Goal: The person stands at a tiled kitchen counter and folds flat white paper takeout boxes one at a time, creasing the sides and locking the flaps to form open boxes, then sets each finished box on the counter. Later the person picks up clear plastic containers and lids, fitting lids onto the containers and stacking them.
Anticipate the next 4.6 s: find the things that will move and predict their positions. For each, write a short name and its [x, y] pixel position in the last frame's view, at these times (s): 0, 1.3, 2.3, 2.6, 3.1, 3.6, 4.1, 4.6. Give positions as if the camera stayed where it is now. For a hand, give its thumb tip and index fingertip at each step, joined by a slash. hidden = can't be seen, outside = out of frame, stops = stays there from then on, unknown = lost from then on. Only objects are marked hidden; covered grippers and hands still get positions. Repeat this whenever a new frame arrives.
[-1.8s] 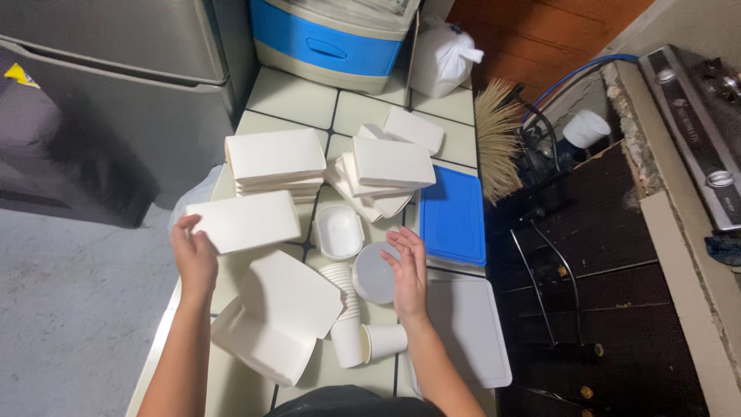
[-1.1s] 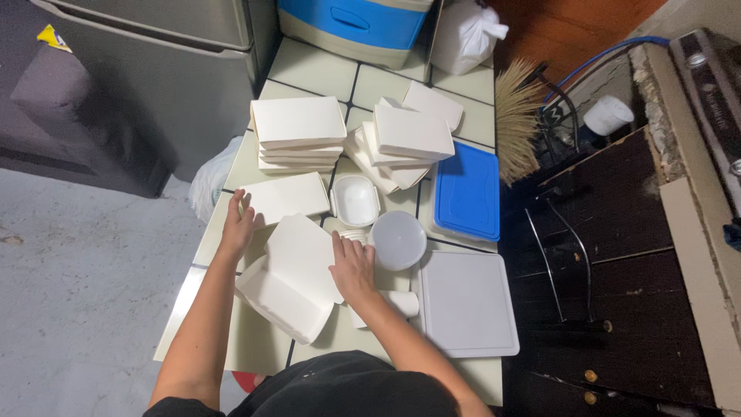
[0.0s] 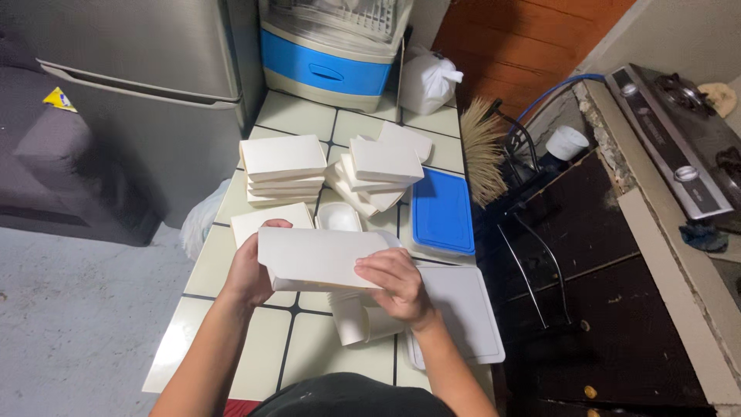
white paper takeout box with notched flaps: [324, 259] [301, 208] [335, 268] [326, 286] [326, 305] [316, 298] [313, 237] [312, 229]
left hand: [272, 230]/[288, 225] [281, 241]/[270, 213] [304, 273]/[302, 207] [268, 247]/[301, 213] [291, 263]/[322, 228] [268, 248]/[304, 222] [228, 211]/[272, 203] [243, 235]/[261, 194]
right hand: [369, 290]/[361, 270] [410, 234]/[413, 209] [367, 241]/[377, 204] [378, 233]/[372, 220] [360, 239]/[356, 229] [377, 236]/[375, 227] [400, 241]/[397, 219] [379, 263]/[388, 256]

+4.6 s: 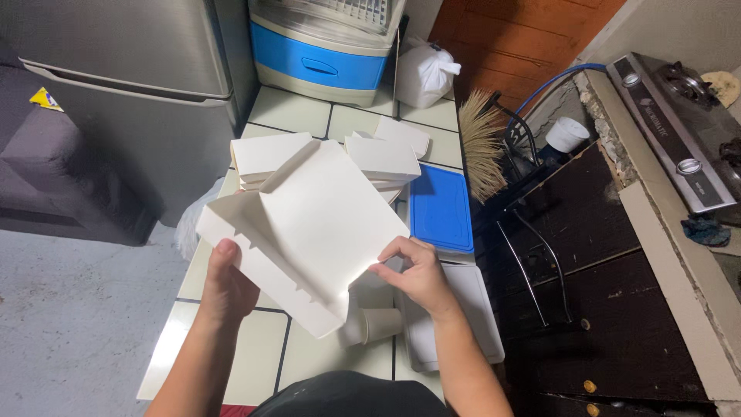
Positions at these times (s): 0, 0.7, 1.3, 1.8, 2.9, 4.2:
white paper takeout box with notched flaps: [303, 237] [309, 240] [328, 235] [364, 250] [366, 257] [350, 262]
left hand: [230, 248]/[250, 202] [228, 270]/[267, 227] [273, 283]/[259, 232] [307, 287]/[290, 235] [299, 290]/[291, 242] [327, 279]/[304, 236]
right hand: [375, 269]/[383, 261] [382, 268]/[395, 235] [375, 328]/[394, 241] [419, 304]/[434, 258] [418, 310]/[426, 265] [406, 279]/[406, 237]

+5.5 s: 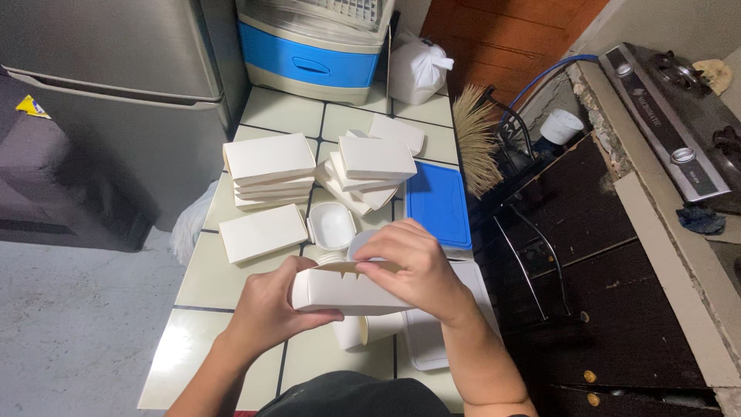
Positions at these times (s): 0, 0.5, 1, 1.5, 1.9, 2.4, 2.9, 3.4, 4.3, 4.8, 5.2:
white paper takeout box with notched flaps: [347, 290] [344, 293] [347, 290] [328, 287] [323, 286] [329, 283] [330, 265] [330, 268] [335, 269] [328, 277] [329, 277]
left hand: [340, 318]/[316, 269] [343, 325]/[319, 272] [327, 318]/[303, 268] [305, 316]/[275, 269] [299, 311]/[271, 265] [307, 308]/[284, 266] [269, 251]/[283, 249] [293, 254]/[296, 248] [301, 261]/[304, 244] [299, 264]/[295, 257] [294, 257]/[298, 257]
right hand: [362, 268]/[366, 260] [362, 267]/[367, 266] [371, 271]/[368, 262] [376, 263]/[378, 261] [369, 262]/[373, 267] [394, 249]/[362, 241] [375, 252]/[355, 247] [369, 257]/[353, 248] [364, 262]/[356, 253] [355, 268]/[347, 259] [355, 267]/[347, 259]

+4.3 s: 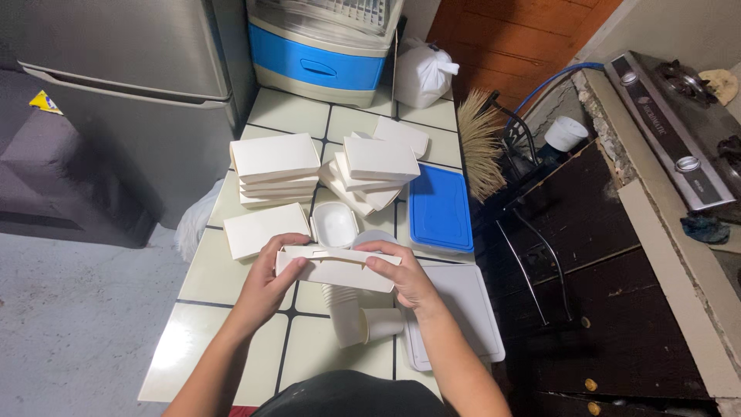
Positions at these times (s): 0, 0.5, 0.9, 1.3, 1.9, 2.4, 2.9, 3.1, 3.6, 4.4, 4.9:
white paper takeout box with notched flaps: [337, 268] [330, 276] [331, 276] [338, 287] [336, 286] [334, 284] [330, 283] [328, 279] [329, 279] [330, 278] [328, 273]
left hand: [303, 260]/[307, 243] [301, 262]/[298, 256] [296, 256]/[300, 255] [315, 266]/[318, 248] [327, 276]/[326, 245] [314, 268]/[304, 261] [305, 261]/[301, 258] [303, 259]/[304, 255] [305, 264]/[309, 259] [327, 280]/[307, 262] [313, 272]/[291, 263]
right hand: [367, 261]/[358, 252] [357, 267]/[349, 258] [357, 266]/[349, 258] [344, 275]/[344, 262] [342, 273]/[340, 260] [345, 273]/[341, 258] [343, 284]/[337, 261] [333, 299]/[335, 256] [336, 300]/[334, 260] [339, 298]/[335, 259] [344, 296]/[350, 257]

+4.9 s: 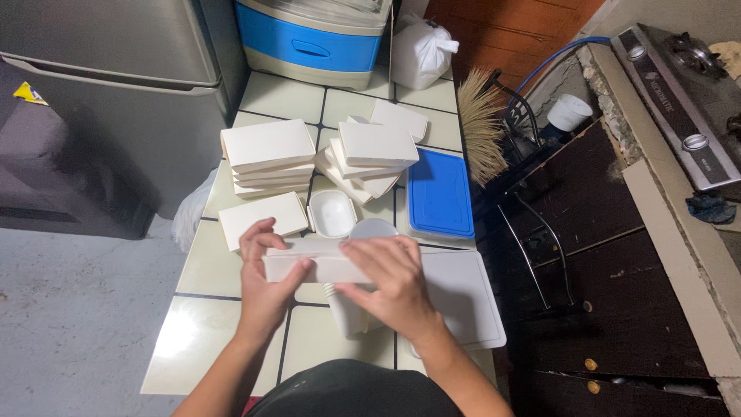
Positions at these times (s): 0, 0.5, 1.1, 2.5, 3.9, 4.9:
white paper takeout box with notched flaps: [324, 262] [322, 259] [319, 263] [316, 268] [318, 273] [320, 283]
left hand: [309, 261]/[286, 252] [293, 264]/[268, 252] [288, 268]/[266, 256] [280, 256]/[263, 243] [286, 268]/[263, 249] [288, 275]/[268, 256]
right hand: [341, 285]/[347, 245] [388, 256]/[377, 240] [382, 260]/[377, 246] [392, 261]/[384, 256] [359, 308]/[362, 281] [355, 322]/[363, 298]

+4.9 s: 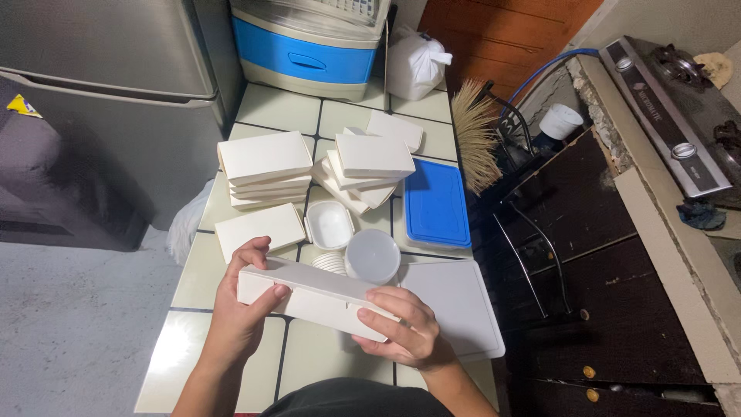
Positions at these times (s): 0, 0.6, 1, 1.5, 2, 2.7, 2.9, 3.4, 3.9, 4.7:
white paper takeout box with notched flaps: [317, 298] [318, 299] [318, 298] [318, 300] [324, 277] [314, 257] stops
left hand: [286, 290]/[265, 271] [285, 294]/[269, 271] [285, 295]/[267, 274] [287, 298]/[269, 278] [304, 303]/[276, 253] [343, 296]/[328, 260] [343, 293]/[323, 257] [349, 301]/[316, 254] [344, 298]/[311, 255] [342, 303]/[314, 254]
right hand: [353, 336]/[361, 312] [354, 335]/[361, 314] [354, 332]/[362, 310] [356, 327]/[365, 305] [354, 310]/[368, 291] [372, 303]/[364, 286] [374, 298]/[363, 283] [375, 301]/[366, 294] [371, 306]/[361, 296] [375, 323]/[357, 303]

